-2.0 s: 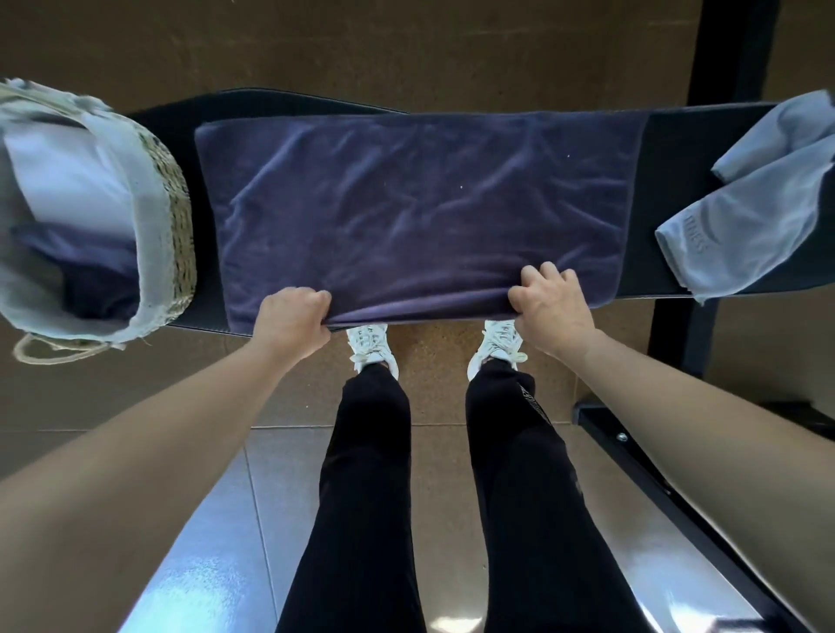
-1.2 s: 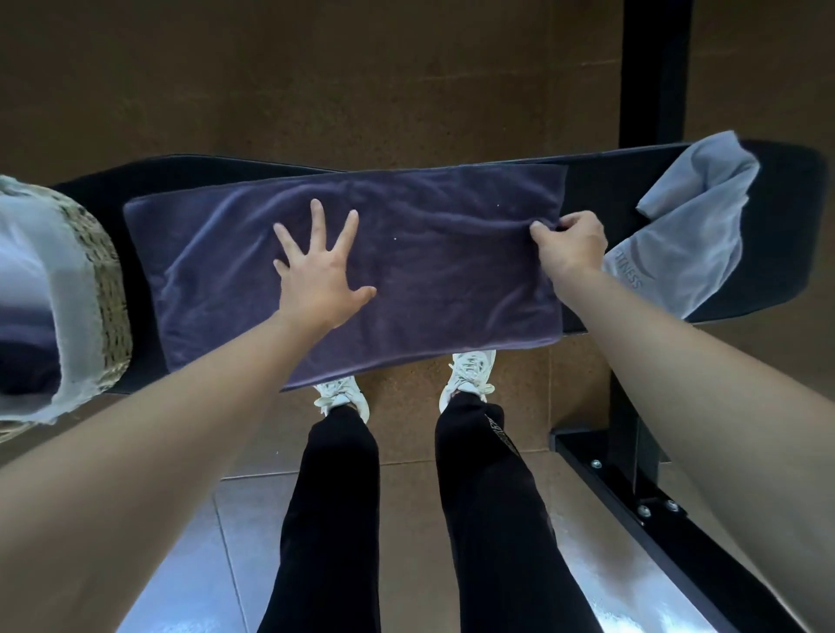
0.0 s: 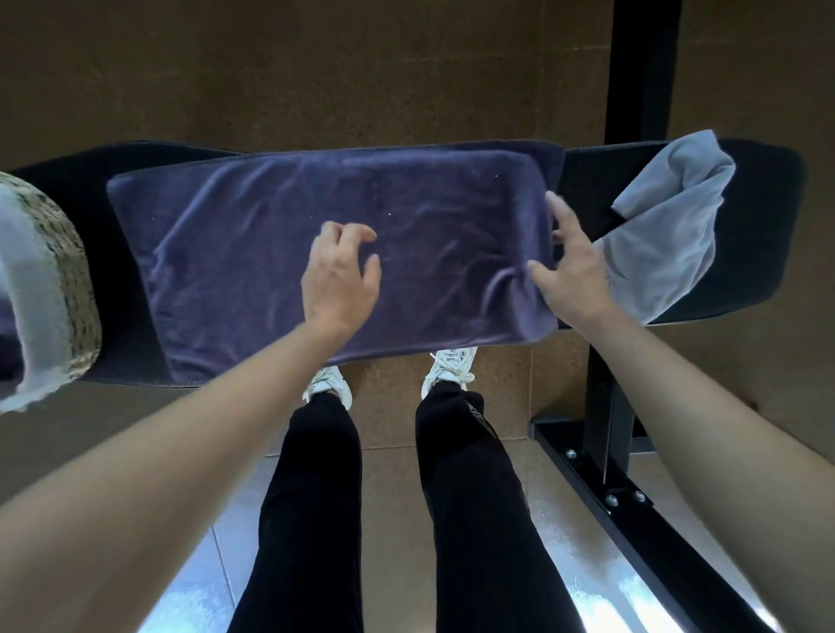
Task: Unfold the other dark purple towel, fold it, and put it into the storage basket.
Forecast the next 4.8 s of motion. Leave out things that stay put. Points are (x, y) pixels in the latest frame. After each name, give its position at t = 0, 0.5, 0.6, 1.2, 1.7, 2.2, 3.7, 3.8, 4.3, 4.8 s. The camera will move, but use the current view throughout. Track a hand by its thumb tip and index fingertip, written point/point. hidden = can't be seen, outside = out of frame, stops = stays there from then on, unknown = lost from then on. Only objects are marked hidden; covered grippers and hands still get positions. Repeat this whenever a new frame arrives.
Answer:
dark purple towel: (359, 257) (306, 261) (301, 266) (226, 275) (227, 281) (227, 272) (243, 296) (232, 287) (245, 266) (262, 249)
left hand: (372, 256)/(368, 240) (448, 309)/(431, 278) (402, 310)/(409, 290) (242, 368)/(249, 368) (162, 382)/(171, 381) (164, 370)/(170, 368) (153, 396)/(166, 382) (134, 391)/(145, 356) (115, 263)/(143, 283) (143, 248)/(121, 239)
right hand: (528, 266)/(549, 199) (413, 271)/(419, 218) (397, 249)/(404, 203) (201, 188)/(188, 161) (101, 230)/(93, 196) (97, 204)/(94, 165) (359, 330)/(345, 324) (342, 300)/(325, 288) (324, 201)/(326, 205) (324, 199)/(348, 186)

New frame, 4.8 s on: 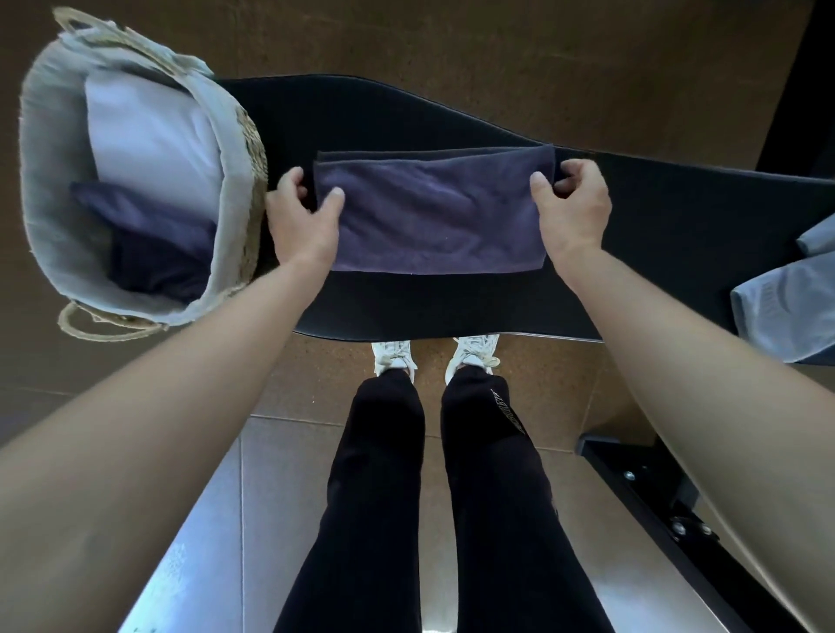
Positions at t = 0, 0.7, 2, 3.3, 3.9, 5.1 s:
dark purple towel: (434, 213) (453, 229) (512, 230) (341, 241) (103, 176) (144, 158)
left hand: (337, 187)/(304, 173) (373, 235)/(362, 237) (496, 258)/(491, 233) (329, 305)/(321, 286) (59, 193)/(39, 158) (164, 193)/(127, 97)
right hand: (535, 174)/(556, 166) (452, 259)/(461, 197) (550, 238)/(546, 221) (367, 269)/(369, 236) (154, 210)/(143, 168) (173, 198)/(143, 106)

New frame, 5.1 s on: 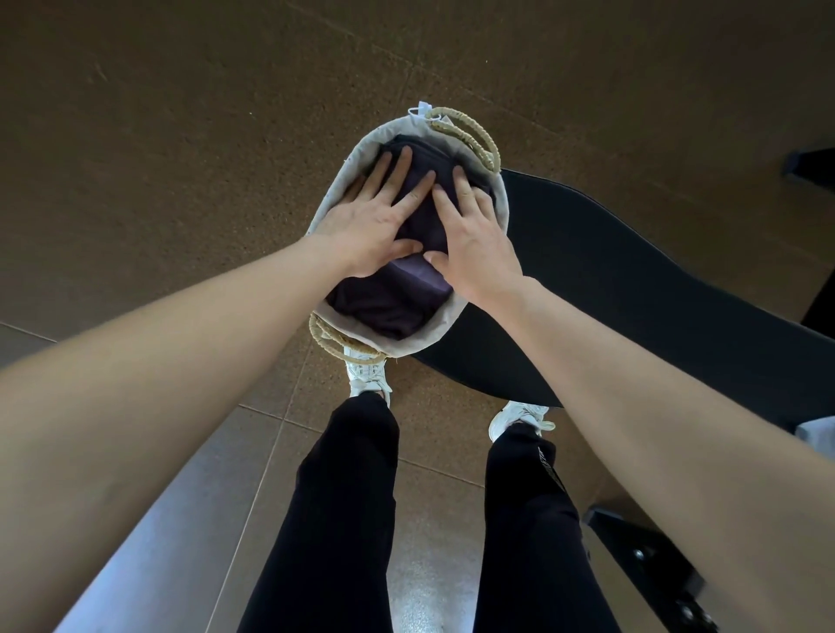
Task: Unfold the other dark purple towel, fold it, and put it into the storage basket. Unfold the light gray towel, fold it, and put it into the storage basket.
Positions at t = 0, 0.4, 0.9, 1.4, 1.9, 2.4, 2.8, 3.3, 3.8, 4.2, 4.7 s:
light gray towel: (819, 435) (819, 435) (819, 435) (819, 435) (817, 417) outside outside outside outside (819, 313) (760, 325)
left hand: (419, 245)/(427, 167) (402, 243)/(405, 203) (611, 398)/(625, 393) (822, 455)/(819, 446) (815, 450)/(812, 419) outside outside outside outside outside outside
right hand: (429, 253)/(440, 179) (471, 259)/(473, 221) (658, 413)/(657, 403) (803, 473)/outside (817, 459)/(814, 463) outside outside outside outside outside outside

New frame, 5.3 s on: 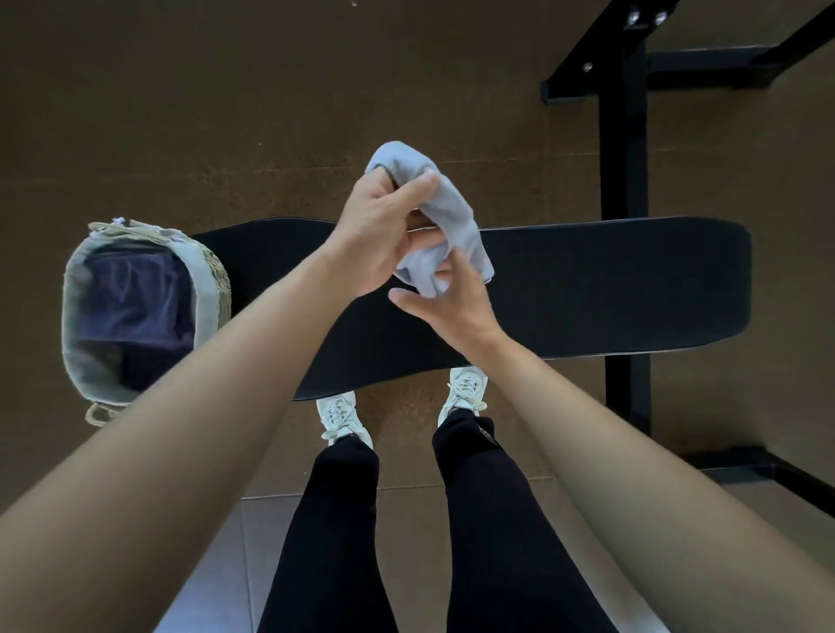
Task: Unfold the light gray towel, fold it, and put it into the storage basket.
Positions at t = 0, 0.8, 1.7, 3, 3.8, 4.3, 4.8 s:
light gray towel: (437, 219) (412, 112) (412, 284) (423, 296) (411, 298) (411, 297) (405, 296)
left hand: (432, 186)/(435, 200) (223, 53)/(240, 51) (349, 354)/(341, 337) (296, 280)/(297, 275) (342, 283)/(331, 261) (440, 370)/(441, 295) (547, 330)/(546, 320)
right hand: (390, 289)/(417, 267) (614, 104)/(591, 123) (486, 334)/(494, 321) (384, 339)/(387, 269) (513, 270)/(544, 255) (556, 273)/(561, 277) (558, 346)/(569, 344)

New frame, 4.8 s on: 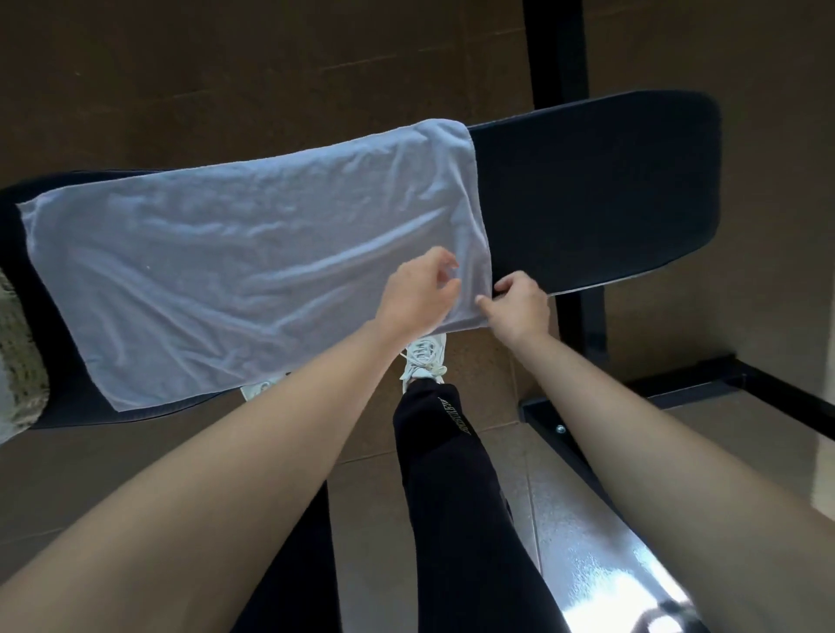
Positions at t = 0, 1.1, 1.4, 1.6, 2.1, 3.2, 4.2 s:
light gray towel: (267, 261) (249, 269) (244, 275) (202, 282) (160, 297) (168, 290) (175, 290)
left hand: (456, 280)/(456, 267) (440, 290)/(436, 313) (437, 314)/(437, 333) (367, 339)/(377, 365) (165, 413)/(161, 413) (105, 384)/(95, 379) (79, 357)/(66, 354)
right hand: (480, 296)/(495, 290) (444, 176)/(444, 185) (425, 131)/(420, 131) (320, 148)/(319, 145) (105, 230)/(105, 227) (86, 208)/(72, 193) (127, 191)/(127, 185)

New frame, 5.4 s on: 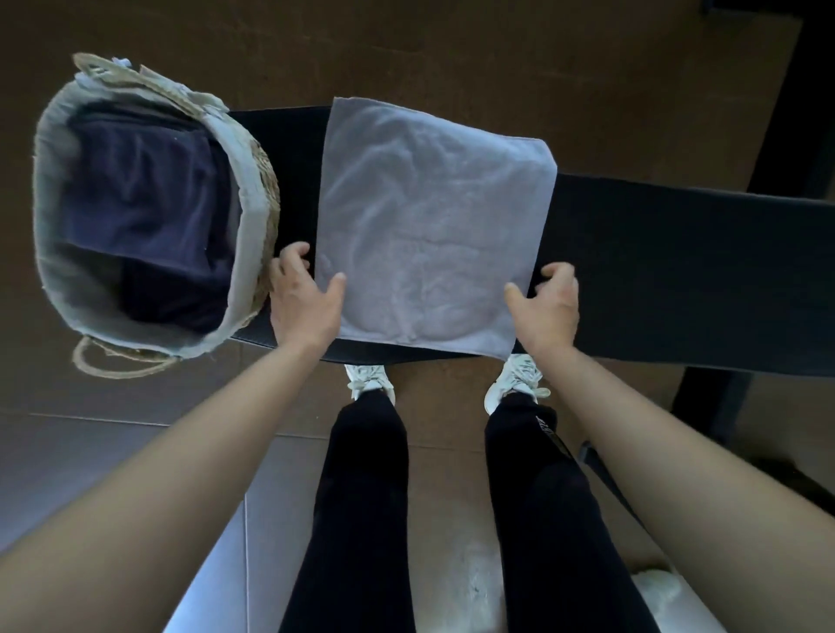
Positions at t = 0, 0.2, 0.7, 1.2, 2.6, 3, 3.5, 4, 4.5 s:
light gray towel: (431, 228) (431, 228) (442, 246) (445, 281) (441, 243) (446, 263) (390, 264) (400, 271) (297, 296)
left hand: (340, 275)/(306, 249) (340, 311)/(306, 295) (362, 343)/(346, 349) (336, 364)/(338, 356) (360, 255)/(325, 256) (373, 288)/(357, 283) (332, 253)/(369, 260) (381, 286)/(374, 273) (264, 329)/(243, 309)
right hand: (510, 283)/(542, 271) (489, 326)/(511, 329) (522, 351)/(523, 358) (554, 364)/(549, 341) (518, 251)/(548, 243) (521, 268)/(533, 256) (367, 312)/(362, 283) (432, 280)/(437, 292) (295, 282)/(300, 275)

